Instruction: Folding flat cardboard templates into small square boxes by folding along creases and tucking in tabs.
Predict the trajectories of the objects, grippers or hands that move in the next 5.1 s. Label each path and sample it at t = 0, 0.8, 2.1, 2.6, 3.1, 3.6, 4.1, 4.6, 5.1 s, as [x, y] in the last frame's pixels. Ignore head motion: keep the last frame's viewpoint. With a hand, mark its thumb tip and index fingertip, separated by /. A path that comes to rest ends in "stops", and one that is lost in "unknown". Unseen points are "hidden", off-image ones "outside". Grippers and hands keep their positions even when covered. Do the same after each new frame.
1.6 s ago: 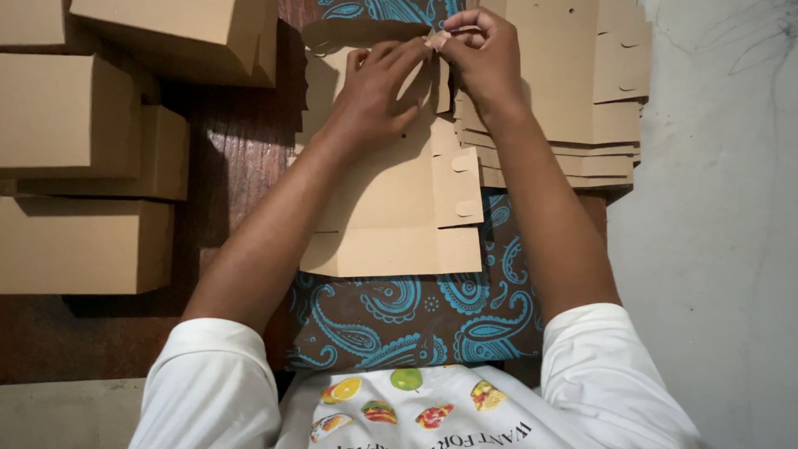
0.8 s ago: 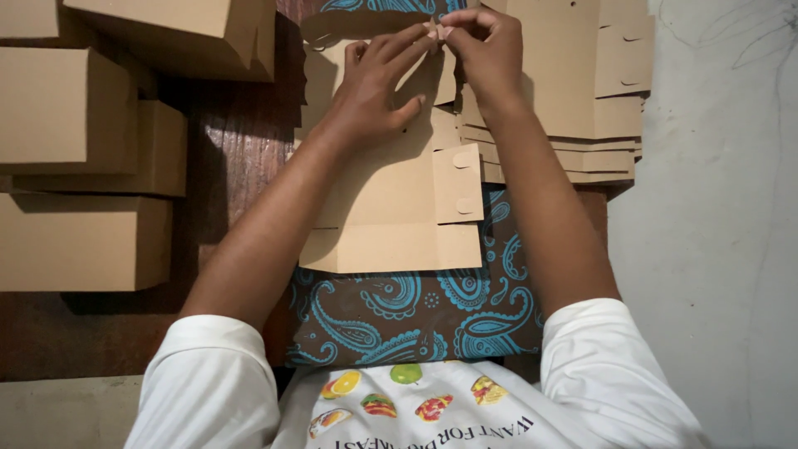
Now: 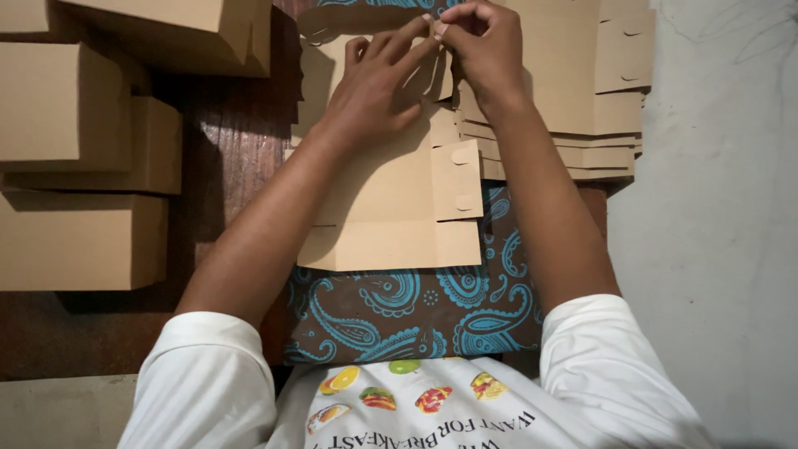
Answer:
left hand: [425, 100]/[442, 30] [421, 98]/[438, 30] [423, 98]/[439, 47] [432, 110]/[438, 50] [430, 107]/[430, 57] [430, 115]/[423, 42] [428, 116]/[431, 39] [427, 99]/[429, 48] [427, 110]/[437, 47]
right hand: [438, 28]/[439, 24] [439, 26]/[441, 24] [439, 29]/[445, 20] [437, 33]/[440, 27] [433, 32]/[441, 24] [434, 32]/[441, 25] [435, 30]/[447, 28] [439, 25]/[457, 13] [441, 34]/[456, 31]

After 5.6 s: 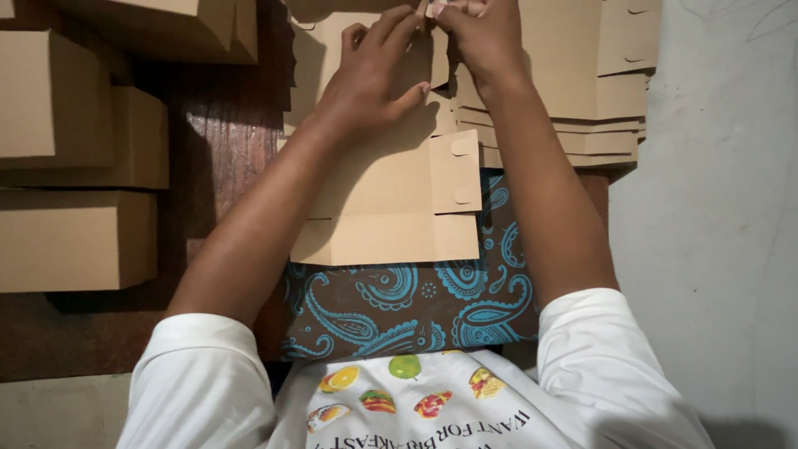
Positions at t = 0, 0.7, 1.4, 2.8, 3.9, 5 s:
left hand: [424, 88]/[423, 20] [432, 92]/[429, 24] [421, 82]/[422, 23] [317, 23]/outside [314, 29]/outside [319, 1]/outside
right hand: [435, 9]/[445, 19] [438, 12]/[454, 22] [452, 13]/[477, 22] [414, 21]/[416, 29] [363, 90]/[341, 11] [355, 87]/[337, 10]

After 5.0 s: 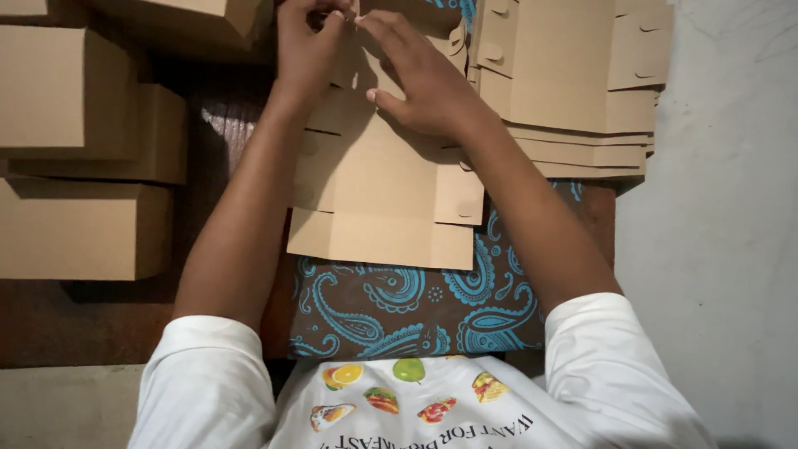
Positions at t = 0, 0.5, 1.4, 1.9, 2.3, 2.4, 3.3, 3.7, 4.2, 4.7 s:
brown cardboard box template: [393, 140] [391, 141] [388, 141] [388, 140] [388, 141] [387, 141] [387, 137] [379, 130] stops
left hand: [339, 13]/[352, 10] [343, 10]/outside [343, 6]/[341, 6] [346, 5]/[339, 4] [345, 13]/[340, 5] [346, 14]/[349, 9] [334, 44]/[333, 37] [324, 39]/[334, 44] [430, 237]/[436, 154] [437, 235]/[438, 152]
right hand: [370, 96]/[357, 22] [369, 99]/[352, 29] [369, 96]/[366, 13] [370, 94]/[361, 15] [369, 98]/[358, 13] [370, 99]/[363, 10] [424, 90]/[405, 54] [510, 64]/[534, 80] [442, 130]/[446, 83] [446, 83]/[436, 80]

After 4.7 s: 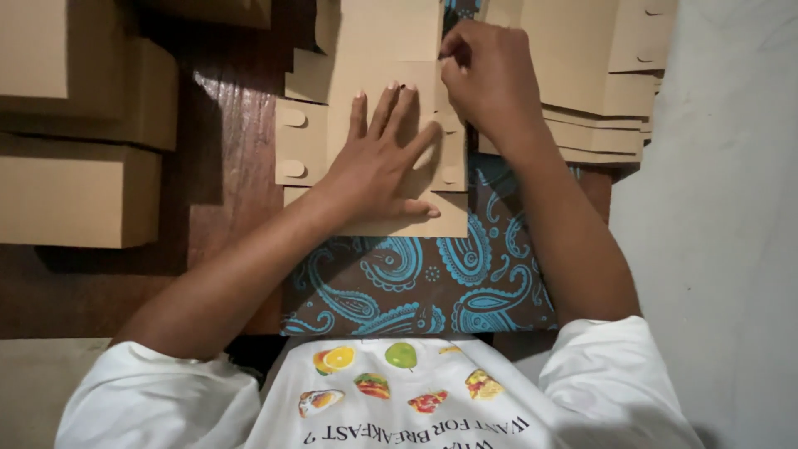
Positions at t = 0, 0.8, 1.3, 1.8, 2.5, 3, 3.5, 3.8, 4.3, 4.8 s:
brown cardboard box template: [384, 100] [388, 108] [389, 111] stops
left hand: [439, 214]/[443, 128] [440, 163]/[438, 121] [429, 145]/[446, 127] [444, 65]/[455, 24] [437, 128]/[456, 105] [433, 144]/[455, 117] [438, 147]/[457, 122] [439, 153]/[462, 121] [438, 149]/[459, 125] [443, 138]/[449, 125]
right hand: [455, 55]/[445, 52] [450, 127]/[452, 116] [445, 125]/[452, 117] [454, 136]/[458, 115] [448, 132]/[473, 121] [501, 125]/[498, 115] [469, 129]/[470, 103] [454, 125]/[465, 111] [450, 126]/[467, 115] [466, 130]/[486, 103]

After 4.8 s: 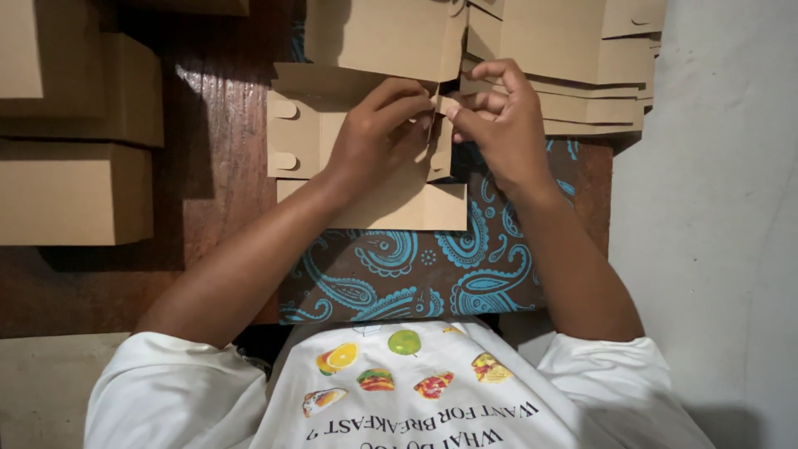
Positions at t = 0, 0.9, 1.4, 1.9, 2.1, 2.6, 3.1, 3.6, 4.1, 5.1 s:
left hand: [426, 119]/[432, 105] [430, 124]/[433, 107] [428, 127]/[436, 105] [367, 115]/[363, 127] [308, 107]/[259, 72] [293, 100]/[282, 82] [324, 112]/[318, 100] [295, 111]/[282, 103] [279, 117]/[281, 94] [309, 103]/[296, 91]
right hand: [450, 109]/[468, 79] [444, 104]/[454, 92] [435, 105]/[442, 98] [444, 100]/[457, 78] [433, 113]/[439, 87] [352, 202]/[341, 171] [339, 177]/[331, 109] [332, 173]/[320, 107] [341, 171]/[319, 110] [343, 183]/[312, 116]

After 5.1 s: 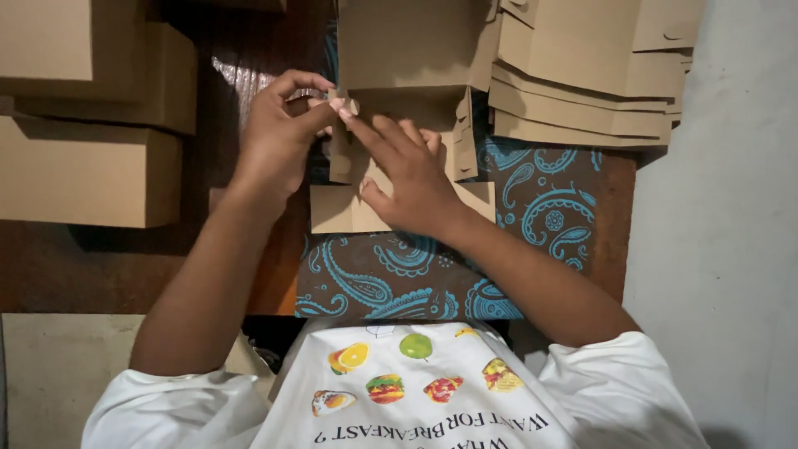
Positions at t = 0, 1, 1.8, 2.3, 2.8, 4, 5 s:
brown cardboard box template: [405, 100] [405, 101] [405, 102] [401, 104] [402, 97] [406, 94] [411, 85]
left hand: [343, 103]/[330, 91] [346, 102]/[339, 103] [351, 102]/[340, 103] [332, 102]/[312, 122] [487, 232]/[475, 202] [471, 164]/[453, 155] [469, 162]/[463, 132]
right hand: [368, 183]/[344, 116] [372, 178]/[352, 112] [370, 180]/[361, 111] [419, 157]/[402, 140] [456, 157]/[459, 128] [470, 154]/[465, 118] [464, 156]/[478, 112]

